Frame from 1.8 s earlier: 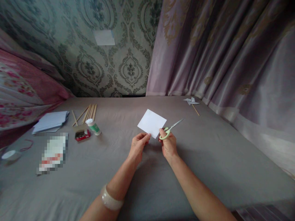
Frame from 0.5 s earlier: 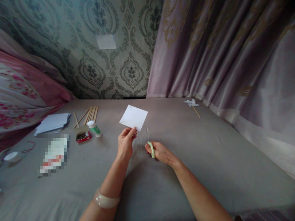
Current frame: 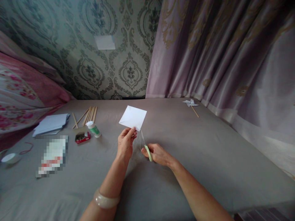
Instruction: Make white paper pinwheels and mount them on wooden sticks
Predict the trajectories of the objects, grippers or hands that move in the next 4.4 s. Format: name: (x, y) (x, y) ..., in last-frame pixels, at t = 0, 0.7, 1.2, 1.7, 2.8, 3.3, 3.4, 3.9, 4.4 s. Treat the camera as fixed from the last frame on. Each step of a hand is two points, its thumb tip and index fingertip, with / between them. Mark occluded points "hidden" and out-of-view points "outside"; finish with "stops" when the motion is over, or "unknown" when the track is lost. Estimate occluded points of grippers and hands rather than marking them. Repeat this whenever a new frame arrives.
white paper square: (133, 117) (133, 117) (134, 120) (138, 117) (140, 118) (140, 117) (140, 117) (141, 118) (145, 119)
green-handled scissors: (146, 147) (149, 142) (147, 139) (147, 141) (148, 140) (148, 140) (148, 139) (149, 140) (150, 137)
left hand: (137, 128)/(133, 132) (138, 126)/(134, 129) (137, 126)/(134, 129) (140, 127)/(138, 129) (142, 128)/(141, 131) (142, 128)/(141, 131) (142, 128)/(141, 131) (143, 129)/(142, 132) (146, 130)/(144, 135)
right hand: (141, 152)/(148, 157) (144, 143)/(146, 152) (141, 141)/(146, 150) (141, 146)/(147, 152) (142, 144)/(149, 151) (142, 145)/(148, 150) (142, 145)/(149, 150) (143, 144)/(148, 150) (144, 142)/(149, 147)

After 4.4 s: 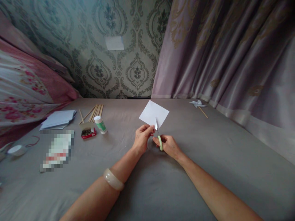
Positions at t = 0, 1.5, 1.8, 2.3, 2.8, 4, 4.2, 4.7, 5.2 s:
white paper square: (154, 114) (152, 114) (152, 114) (152, 114) (151, 115) (163, 125) (163, 124) (163, 120) (146, 107)
green-handled scissors: (159, 134) (158, 135) (158, 134) (158, 134) (158, 135) (180, 124) (180, 124) (183, 123) (160, 138)
left hand: (155, 126)/(153, 131) (154, 125)/(152, 129) (153, 125)/(152, 129) (154, 125)/(151, 129) (153, 125)/(151, 129) (153, 126)/(152, 126) (153, 125)/(152, 126) (162, 130)/(159, 133) (148, 118)/(144, 123)
right hand: (152, 139)/(157, 145) (152, 139)/(158, 146) (152, 139)/(158, 146) (152, 139)/(159, 146) (152, 140)/(158, 146) (172, 127)/(177, 132) (171, 127)/(177, 132) (172, 125)/(175, 131) (154, 142)/(161, 147)

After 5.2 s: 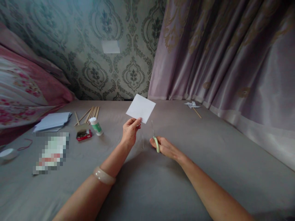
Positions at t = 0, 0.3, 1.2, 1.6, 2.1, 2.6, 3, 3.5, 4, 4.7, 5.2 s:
white paper square: (141, 109) (145, 110) (147, 111) (146, 111) (147, 111) (147, 111) (148, 113) (148, 113) (148, 113) (146, 115) (144, 118)
green-handled scissors: (155, 138) (153, 139) (153, 137) (153, 137) (154, 136) (154, 137) (155, 136) (155, 135) (155, 135) (153, 138) (174, 133)
left hand: (142, 119)/(139, 124) (146, 120)/(142, 125) (147, 122)/(144, 126) (147, 122)/(144, 126) (147, 121)/(144, 126) (148, 122)/(145, 127) (150, 123)/(147, 127) (150, 123)/(147, 128) (150, 123)/(147, 128) (148, 122)/(145, 127) (141, 124)/(140, 126)
right hand: (148, 141)/(155, 147) (147, 144)/(155, 149) (147, 142)/(154, 148) (147, 141)/(154, 148) (147, 141)/(154, 148) (147, 141)/(154, 148) (148, 140)/(154, 146) (148, 139)/(155, 146) (148, 139)/(155, 146) (147, 143)/(154, 149) (169, 138)/(178, 143)

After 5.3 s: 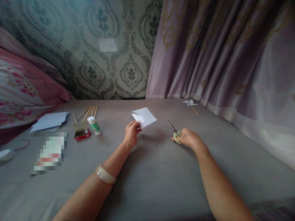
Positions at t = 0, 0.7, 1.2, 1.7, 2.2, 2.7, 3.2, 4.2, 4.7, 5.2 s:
white paper square: (144, 117) (151, 123) (152, 123) (152, 123) (154, 128) (152, 134) stops
green-handled scissors: (175, 131) (187, 134) (188, 136) stops
green and white glue stick: (94, 125) (94, 125) (94, 125) (94, 125) (94, 125) (94, 125) (94, 125) (92, 125) (94, 124) (112, 118)
left hand: (140, 123)/(138, 125) (143, 126)/(142, 127) (143, 126)/(143, 127) (143, 126)/(143, 127) (146, 130)/(145, 131) (145, 135)/(145, 130) (145, 138)/(147, 136) (94, 125)/(85, 123) (99, 126)/(93, 124) (117, 119)/(112, 117)
right hand: (172, 138)/(180, 141) (190, 138)/(192, 137) (194, 137)/(194, 136) (189, 128)/(190, 131) (159, 131)/(162, 132) (158, 136)/(160, 130) (158, 138)/(157, 134) (158, 135)/(160, 130) (159, 133)/(161, 128) (160, 131)/(159, 132)

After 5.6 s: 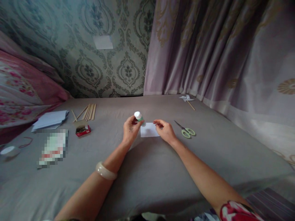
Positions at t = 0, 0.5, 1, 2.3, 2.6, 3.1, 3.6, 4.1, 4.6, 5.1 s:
green and white glue stick: (139, 118) (148, 123) (159, 115) (149, 120) (150, 122) (149, 121) (152, 122) stops
left hand: (143, 121)/(141, 118) (152, 125)/(147, 123) (143, 128)/(145, 126) (150, 141)/(148, 141) (150, 140)/(148, 139) (150, 140)/(149, 137) (150, 140)/(150, 136) stops
right hand: (157, 126)/(153, 122) (148, 131)/(148, 124) (157, 120)/(157, 119) (148, 122)/(148, 117) (148, 124)/(149, 121) (147, 125)/(149, 124) stops

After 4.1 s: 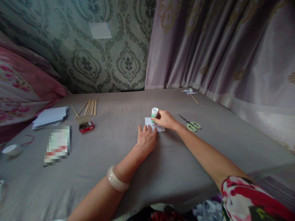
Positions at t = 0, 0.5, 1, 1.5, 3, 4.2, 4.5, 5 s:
green and white glue stick: (154, 115) (155, 117) (157, 116) (156, 116) (169, 107) (159, 114) (156, 116) (151, 117)
left hand: (156, 135)/(156, 130) (155, 135)/(155, 130) (155, 135)/(156, 130) (156, 135)/(156, 130) (156, 134)/(157, 130) (154, 129)/(152, 127) stops
right hand: (152, 119)/(154, 118) (153, 120)/(155, 119) (154, 119)/(156, 119) (153, 119)/(155, 118) (166, 105)/(168, 108) (157, 118)/(158, 117) (154, 120)/(155, 119) (152, 120)/(151, 119)

